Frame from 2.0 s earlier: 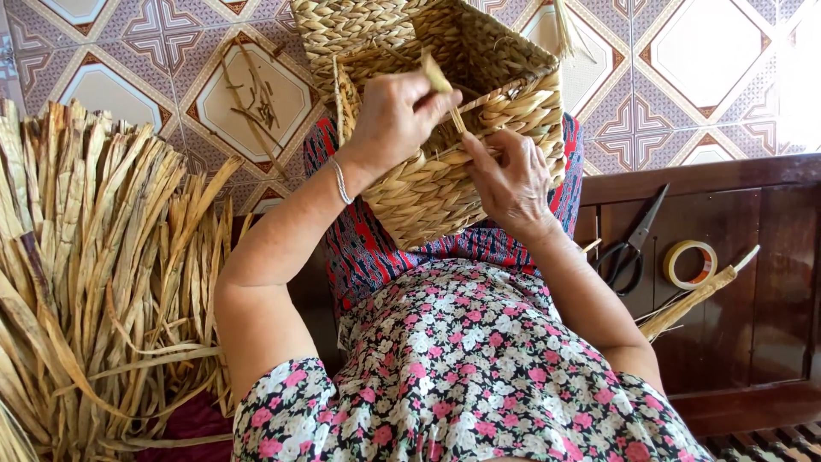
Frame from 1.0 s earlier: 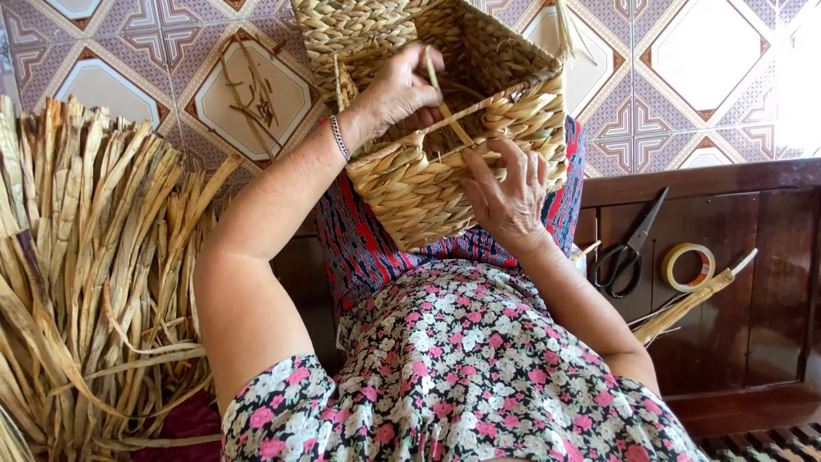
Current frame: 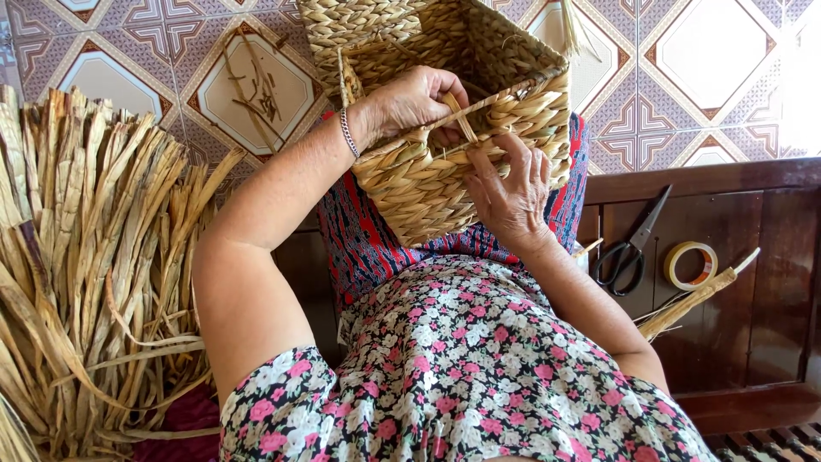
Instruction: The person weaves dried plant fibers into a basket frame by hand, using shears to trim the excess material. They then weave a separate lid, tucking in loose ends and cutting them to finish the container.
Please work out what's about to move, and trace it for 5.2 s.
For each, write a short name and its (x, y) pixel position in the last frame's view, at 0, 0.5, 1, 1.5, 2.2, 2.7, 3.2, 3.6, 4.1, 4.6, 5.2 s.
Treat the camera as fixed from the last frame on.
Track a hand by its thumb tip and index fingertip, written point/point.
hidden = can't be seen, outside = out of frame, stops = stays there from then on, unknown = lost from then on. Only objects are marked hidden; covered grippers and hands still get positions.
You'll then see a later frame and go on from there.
woven rectangular basket: (455, 119) (455, 119) (456, 119) (449, 119) (448, 119) (466, 113) (478, 124) stops
dried fiber weaving strand: (462, 121) (462, 124) (468, 166) (457, 160) (429, 119) (465, 123) (479, 138) (485, 144) (484, 145) (477, 139) (478, 135)
left hand: (461, 117)/(467, 109) (463, 134)/(472, 123) (443, 114)/(463, 89) (439, 189)/(448, 179) (417, 79)/(424, 81) (457, 98)/(476, 83) (447, 131)/(466, 128) (472, 151)/(475, 144) (472, 150)/(472, 145) (455, 139)/(462, 129) (460, 130)/(464, 123)
right hand: (468, 179)/(474, 150) (475, 167)/(484, 147) (476, 184)/(481, 187) (463, 185)/(464, 176) (450, 160)/(448, 130) (467, 146)/(484, 112) (490, 174)/(491, 163) (489, 182)/(476, 161) stops

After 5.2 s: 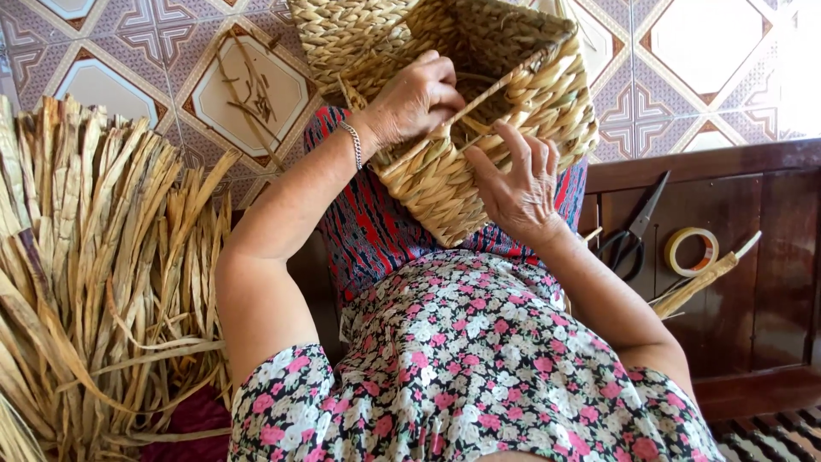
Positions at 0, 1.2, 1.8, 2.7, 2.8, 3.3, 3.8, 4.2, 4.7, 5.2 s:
dried fiber weaving strand: (472, 124) (478, 125) (483, 122) (489, 165) (486, 167) (469, 153) (468, 128) (467, 109) (457, 118) (470, 134)
left hand: (453, 120)/(458, 113) (474, 132)/(480, 114) (477, 136)/(489, 119) (456, 120)/(460, 106) (443, 114)/(446, 108) (458, 193)/(463, 183) (464, 132)/(444, 134) (479, 94)/(457, 101) (448, 123)/(465, 98) (436, 132)/(444, 120)
right hand: (482, 176)/(470, 151) (479, 153)/(487, 145) (481, 154)/(486, 148) (515, 181)/(516, 183) (516, 191)/(515, 195) (486, 143)/(479, 131) (489, 146)/(485, 132) (490, 159)/(475, 134) (467, 149)/(464, 128) (477, 164)/(463, 150)

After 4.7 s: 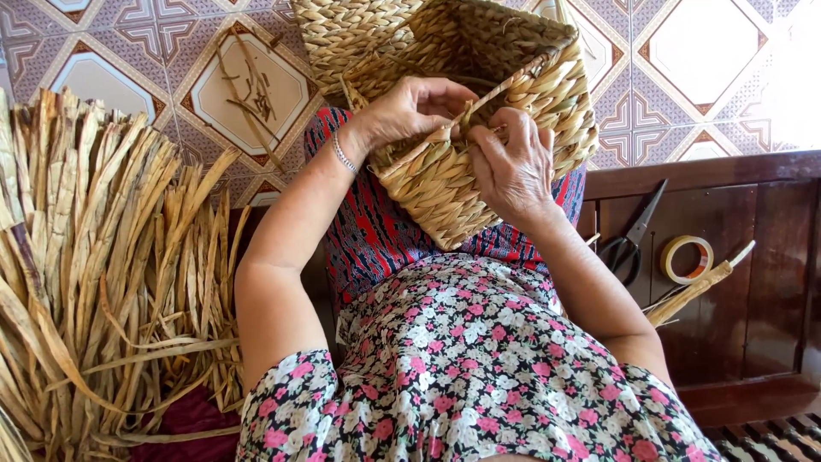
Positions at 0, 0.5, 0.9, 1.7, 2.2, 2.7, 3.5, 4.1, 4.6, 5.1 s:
dried fiber weaving strand: (466, 121) (477, 137) (472, 135) (473, 137) (472, 139) (467, 167) (463, 165) hidden hidden hidden
left hand: (456, 125)/(474, 100) (444, 133)/(452, 122) (448, 140)/(454, 126) (463, 144)/(471, 133) (464, 139)/(469, 134) (454, 129)/(469, 123) (456, 199)/(458, 191) (461, 122)/(453, 118) (450, 128)/(466, 112) (451, 154)/(460, 141)
right hand: (475, 152)/(473, 131) (484, 167)/(471, 152) (477, 173)/(470, 156) (479, 179)/(468, 161) (465, 164)/(477, 154) (471, 189)/(476, 186) (479, 165)/(466, 147) (482, 165)/(469, 142) (478, 168)/(461, 141) (480, 180)/(465, 158)

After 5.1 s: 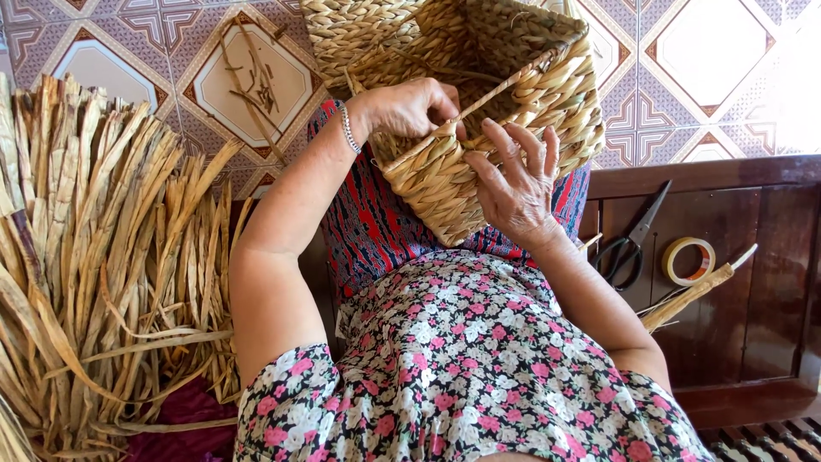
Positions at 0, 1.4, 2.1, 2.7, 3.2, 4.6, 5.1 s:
dried fiber weaving strand: hidden (468, 140) (467, 161) (468, 160) (462, 146) hidden hidden
left hand: (455, 149)/(463, 136) (461, 131)/(478, 124) (461, 142)/(473, 120) (460, 152)/(475, 115) (450, 145)/(476, 118) (464, 131)/(470, 119) (461, 108)/(456, 140)
right hand: (483, 177)/(469, 154) (465, 160)/(476, 150) (474, 178)/(479, 174) (461, 172)/(476, 180) (471, 152)/(474, 149) (480, 174)/(475, 156) (480, 175)/(472, 157)

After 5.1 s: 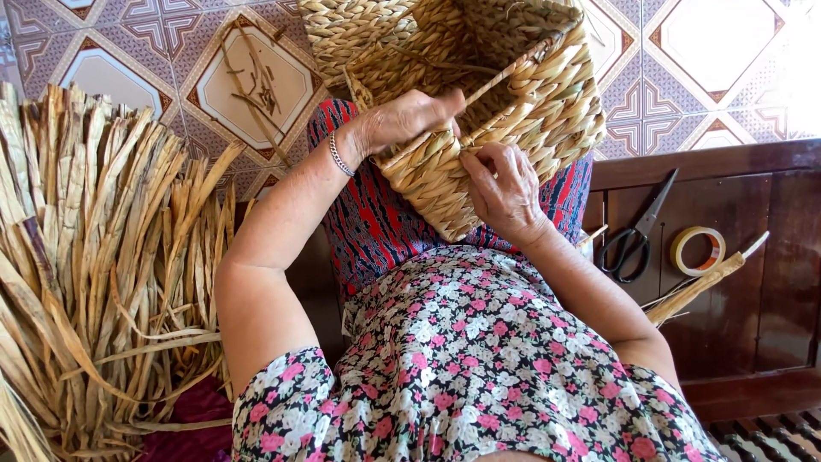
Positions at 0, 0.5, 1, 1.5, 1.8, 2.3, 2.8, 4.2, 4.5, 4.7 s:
woven rectangular basket: (477, 107) (477, 106) (476, 104) (481, 109) (478, 113) (467, 116) (462, 117) outside (499, 0) (476, 17)
left hand: (454, 107)/(451, 140) (462, 141)/(455, 136) (462, 139)/(447, 145) (457, 136)/(448, 135) (460, 143)/(452, 146) (430, 110)/(429, 97) (369, 123)/(345, 118) unknown
right hand: (475, 174)/(465, 156) (471, 175)/(464, 153) (469, 172)/(463, 155) (463, 155)/(469, 152) (474, 155)/(481, 155) outside (493, 35)/(500, 27) (580, 81)/(556, 75) (589, 58)/(555, 60) (583, 34)/(564, 41)

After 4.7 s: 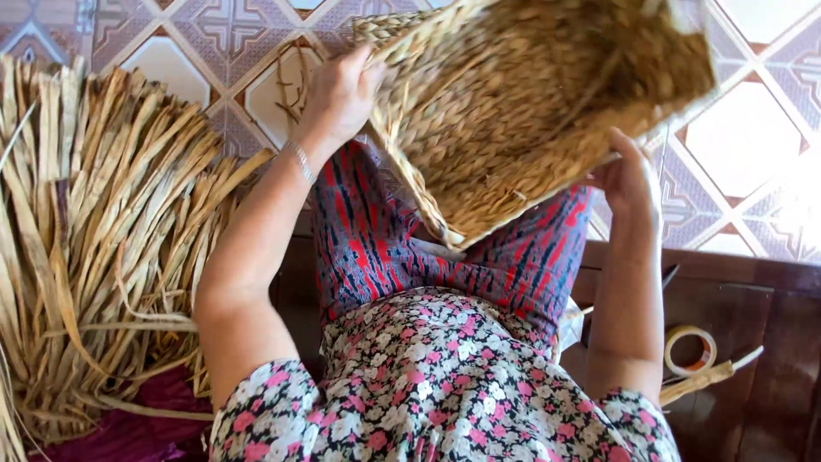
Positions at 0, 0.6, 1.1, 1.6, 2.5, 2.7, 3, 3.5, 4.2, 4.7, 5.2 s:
woven rectangular basket: (526, 96) (481, 80) (526, 38) (499, 40) (488, 69) (480, 69) (478, 68) (480, 73) (474, 80) (468, 86) (469, 93)
black scissors: (668, 277) (668, 277) (668, 277) (668, 277) (657, 275) (657, 280) (656, 293) (665, 291) (564, 160) (550, 130) (579, 126)
left hand: (383, 64)/(378, 54) (356, 91)/(347, 100) (370, 32)/outside (381, 57)/(382, 23) (416, 102)/(398, 70) (411, 108)/(393, 77) (405, 113)/(388, 90) (403, 120)/(393, 109) (517, 107)/(518, 101) (531, 115)/(523, 117) (528, 129)/(524, 130)
right hand: (615, 130)/(597, 130) (569, 93)/(568, 83) (597, 89)/(603, 63) (585, 62)/(599, 42) (610, 282)/(632, 284) (615, 295)/(639, 297) (620, 308)/(645, 313) (632, 315)/(663, 313) (591, 179)/(534, 195) (563, 145)/(531, 178) (565, 178)/(592, 153)

